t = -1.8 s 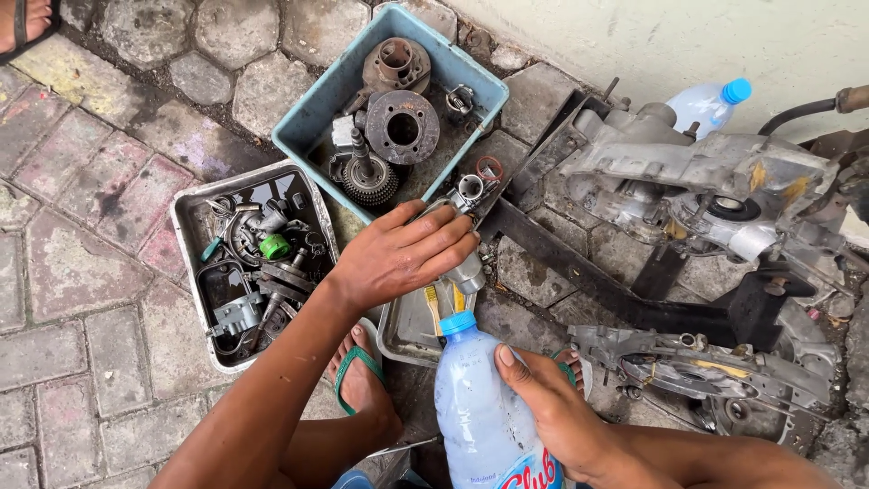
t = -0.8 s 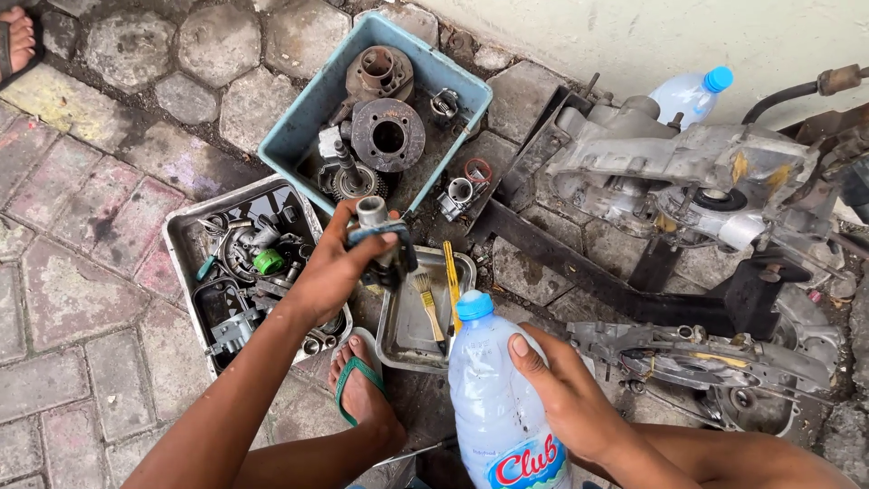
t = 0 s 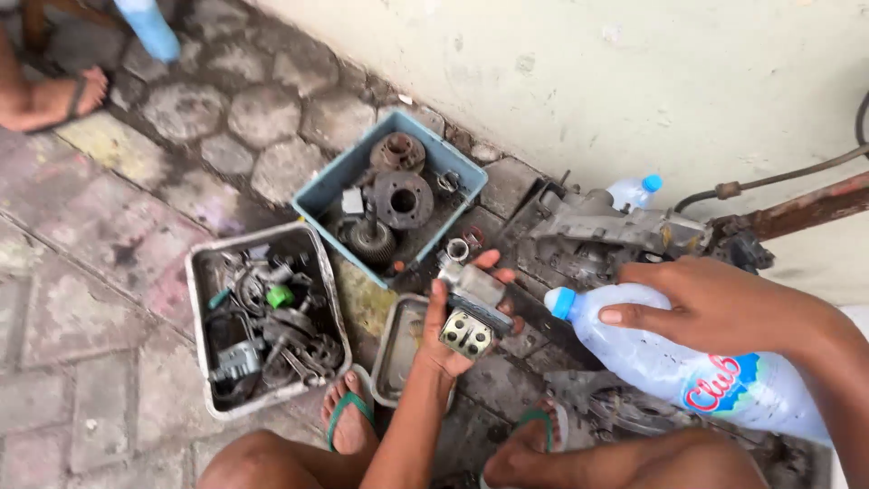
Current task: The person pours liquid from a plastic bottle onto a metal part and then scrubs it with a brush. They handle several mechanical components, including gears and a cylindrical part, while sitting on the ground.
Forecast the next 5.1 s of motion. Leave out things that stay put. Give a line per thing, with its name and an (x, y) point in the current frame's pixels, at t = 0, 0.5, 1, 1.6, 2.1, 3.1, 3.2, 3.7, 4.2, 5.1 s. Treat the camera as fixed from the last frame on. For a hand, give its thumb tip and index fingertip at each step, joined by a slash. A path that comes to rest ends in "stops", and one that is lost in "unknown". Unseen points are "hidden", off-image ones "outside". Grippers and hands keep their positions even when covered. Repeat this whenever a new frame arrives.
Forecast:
Club plastic bottle with blue cap: (686, 360) (672, 372) (583, 288) (631, 298) (564, 336) (519, 301) (522, 303) (526, 301) (516, 304) (506, 315)
metal intake manifold with reed valve: (472, 307) (505, 336) (484, 315) (449, 281) (423, 292) (416, 330) (420, 344) (425, 352) (424, 353) (412, 358)
left hand: (437, 283)/(497, 257) (472, 322)/(548, 287) (450, 306)/(514, 268) (429, 271)/(453, 258) (401, 280)/(422, 275) (418, 317)/(407, 329) (421, 328)/(411, 342) (428, 339)/(415, 349) (425, 342)/(412, 352) (408, 348)/(391, 358)
right hand: (606, 320)/(644, 319) (577, 356)/(618, 326) (571, 318)/(596, 268) (517, 313)/(541, 280) (505, 322)/(521, 293) (535, 303)/(560, 273) (541, 305)/(563, 273) (549, 304)/(557, 272) (528, 315)/(536, 280) (505, 307)/(509, 274)

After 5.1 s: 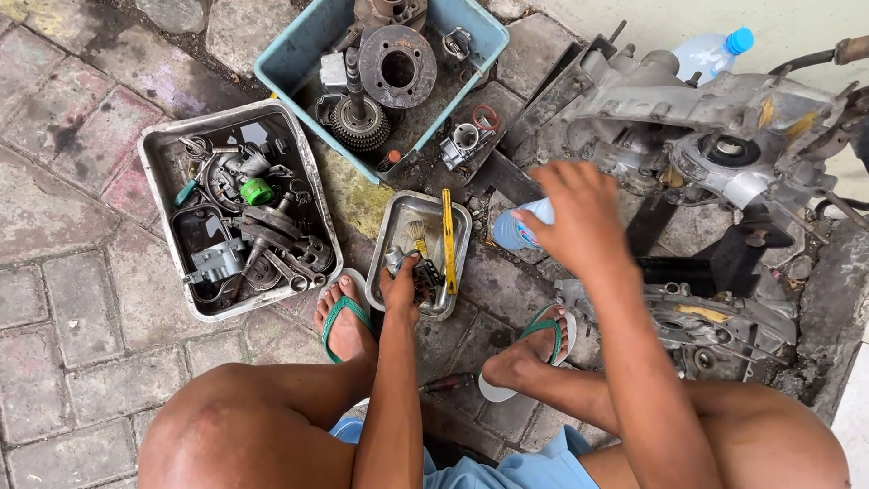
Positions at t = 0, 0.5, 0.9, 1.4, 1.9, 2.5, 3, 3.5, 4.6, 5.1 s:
metal intake manifold with reed valve: (415, 270) (402, 275) (395, 265) (434, 213) (433, 190) (434, 108) (446, 108) (457, 100) (453, 104) (429, 79)
wooden-handled paintbrush: (420, 244) (422, 250) (433, 244) (452, 218) (485, 172) (644, 161) (569, 189) (573, 173) (569, 164) (594, 140)
left hand: (410, 260)/(394, 270) (397, 260)/(387, 270) (394, 247)/(371, 264) (455, 196)/(427, 196) (456, 161)/(399, 135) (450, 33)/(386, 53) (471, 46)/(430, 77) (478, 50)/(443, 87) (477, 36)/(442, 71) (452, 15)/(419, 58)
right hand: (521, 216)/(529, 176) (428, 301)/(432, 298) (435, 271)/(439, 260) (447, 237)/(463, 252) (468, 184)/(460, 172) (648, 189)/(637, 164) (572, 205)/(554, 186) (578, 188)/(558, 174) (569, 178)/(550, 168) (614, 165)/(590, 150)

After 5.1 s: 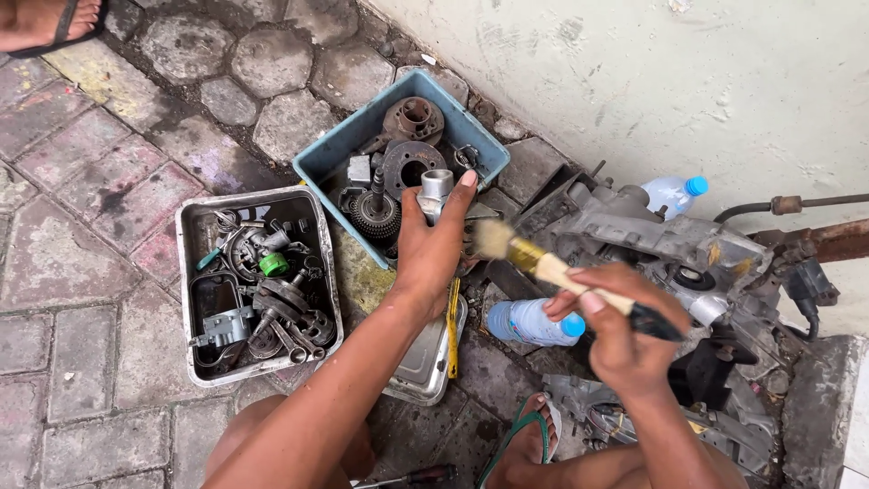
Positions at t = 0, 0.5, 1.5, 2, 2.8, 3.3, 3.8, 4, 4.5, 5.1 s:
metal intake manifold with reed valve: (448, 211) (452, 226) (478, 217) (490, 232) (501, 211) (500, 235) (502, 247) (504, 249) (501, 257) (505, 250)
wooden-handled paintbrush: (573, 278) (581, 276) (613, 359) (638, 358) (630, 314) (622, 314) (622, 311) (593, 304) (618, 337) (636, 313)
left hand: (471, 175)/(440, 191) (456, 176)/(411, 188) (467, 175)/(484, 178) (477, 188)/(533, 171) (493, 179)/(473, 168) (498, 188)/(506, 198) (500, 200)/(495, 237) (501, 198)/(509, 224) (524, 232)/(484, 251) (495, 205)/(517, 226)
right hand: (589, 296)/(571, 280) (605, 289)/(587, 275) (618, 372)/(612, 344) (648, 375)/(638, 342) (632, 317)/(627, 299) (611, 314)/(604, 302) (607, 314)/(607, 300) (577, 312)/(571, 300) (598, 334)/(595, 310) (624, 300)/(610, 288)

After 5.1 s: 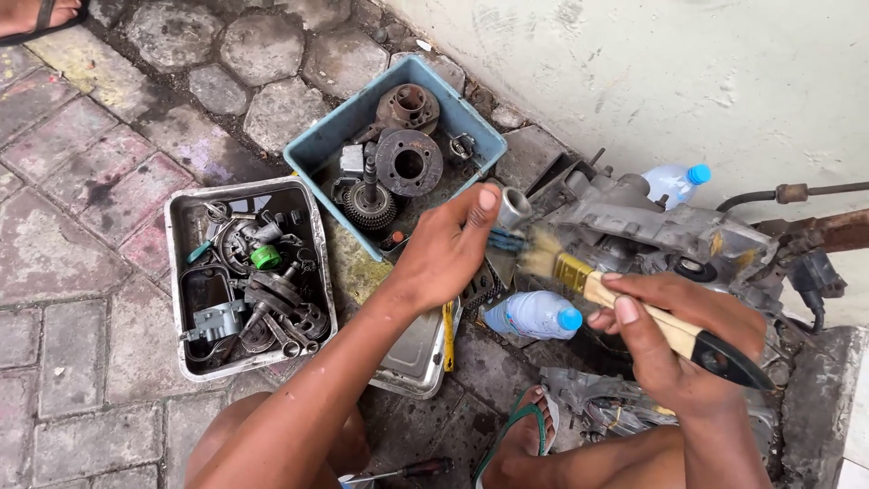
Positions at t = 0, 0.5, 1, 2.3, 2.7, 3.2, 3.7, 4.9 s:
metal intake manifold with reed valve: (498, 242) (483, 222) (475, 206) (473, 216) (464, 210) (459, 189) (469, 189) (498, 205)
wooden-handled paintbrush: (635, 307) (622, 322) (597, 309) (610, 322) (613, 291) (582, 298) (603, 310) (613, 313)
left hand: (486, 194)/(512, 216) (492, 188)/(491, 169) (481, 173)/(453, 168) (488, 186)/(504, 189) (479, 171)/(493, 178) (487, 174)/(428, 153) (491, 173)/(466, 160) (519, 219)/(492, 171)
right hand: (622, 294)/(609, 281) (606, 309)/(588, 297) (578, 306)/(570, 284) (610, 321)/(608, 314) (610, 285)/(588, 263) (571, 293)/(561, 279) (588, 293)/(573, 280) (561, 258)/(575, 249)

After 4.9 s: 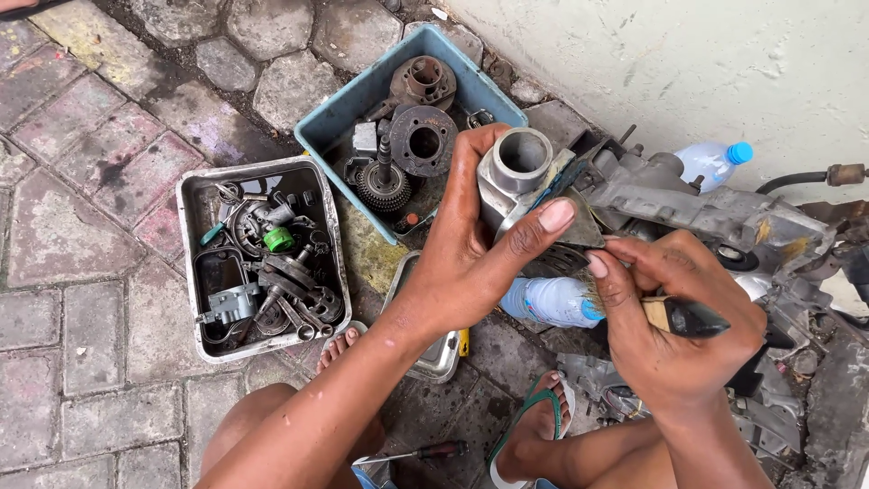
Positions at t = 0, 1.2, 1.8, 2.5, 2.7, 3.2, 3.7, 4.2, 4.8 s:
metal intake manifold with reed valve: (532, 193) (509, 197) (498, 191) (507, 189) (506, 189) (511, 202) (521, 217) (539, 244) (540, 278)
wooden-handled paintbrush: (657, 312) (699, 306) (705, 312) (648, 304) (684, 284) (703, 313) (728, 304) (718, 319) (689, 329)
left hand: (558, 209)/(525, 154) (503, 154)/(487, 161) (493, 139)/(486, 136) (489, 136)/(494, 130) (475, 127)/(496, 132) (503, 156)/(518, 104) (557, 226)/(551, 175) (573, 291)/(566, 164) (546, 295)/(557, 202)
right hand: (598, 251)/(615, 241) (806, 292)/(710, 233) (773, 369)/(724, 283) (641, 272)/(618, 281) (682, 253)/(664, 262) (704, 273)/(674, 263) (781, 285)/(732, 292) (730, 290)/(702, 295) (676, 303)/(663, 333)

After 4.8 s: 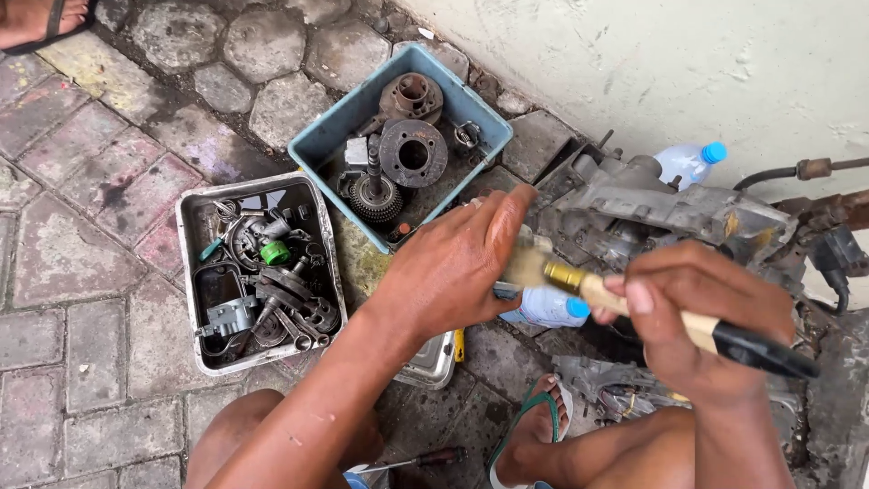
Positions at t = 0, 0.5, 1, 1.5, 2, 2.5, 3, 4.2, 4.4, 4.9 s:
metal intake manifold with reed valve: (516, 272) (530, 265) (508, 285) (508, 284) (522, 277) (537, 320) (522, 312) (488, 285) (495, 290) (480, 268)
wooden-handled paintbrush: (649, 310) (648, 331) (633, 315) (634, 324) (667, 270) (712, 300) (704, 282) (694, 310) (708, 318) (720, 311)
left hand: (524, 289)/(527, 199) (504, 293)/(533, 203) (513, 303)/(529, 201) (503, 296)/(529, 204) (497, 311)/(539, 219) (516, 276)/(550, 271) (567, 361)/(536, 272) (541, 325)/(511, 243) (549, 327)/(519, 250) (526, 312)/(498, 237)
right hand: (634, 286)/(627, 316) (632, 298)/(606, 305) (613, 286)/(598, 303) (620, 291)/(604, 309) (652, 235)/(638, 252) (749, 272)/(705, 279) (737, 236)/(687, 272) (709, 301)/(674, 297) (725, 299)/(694, 293) (737, 277)/(686, 285)

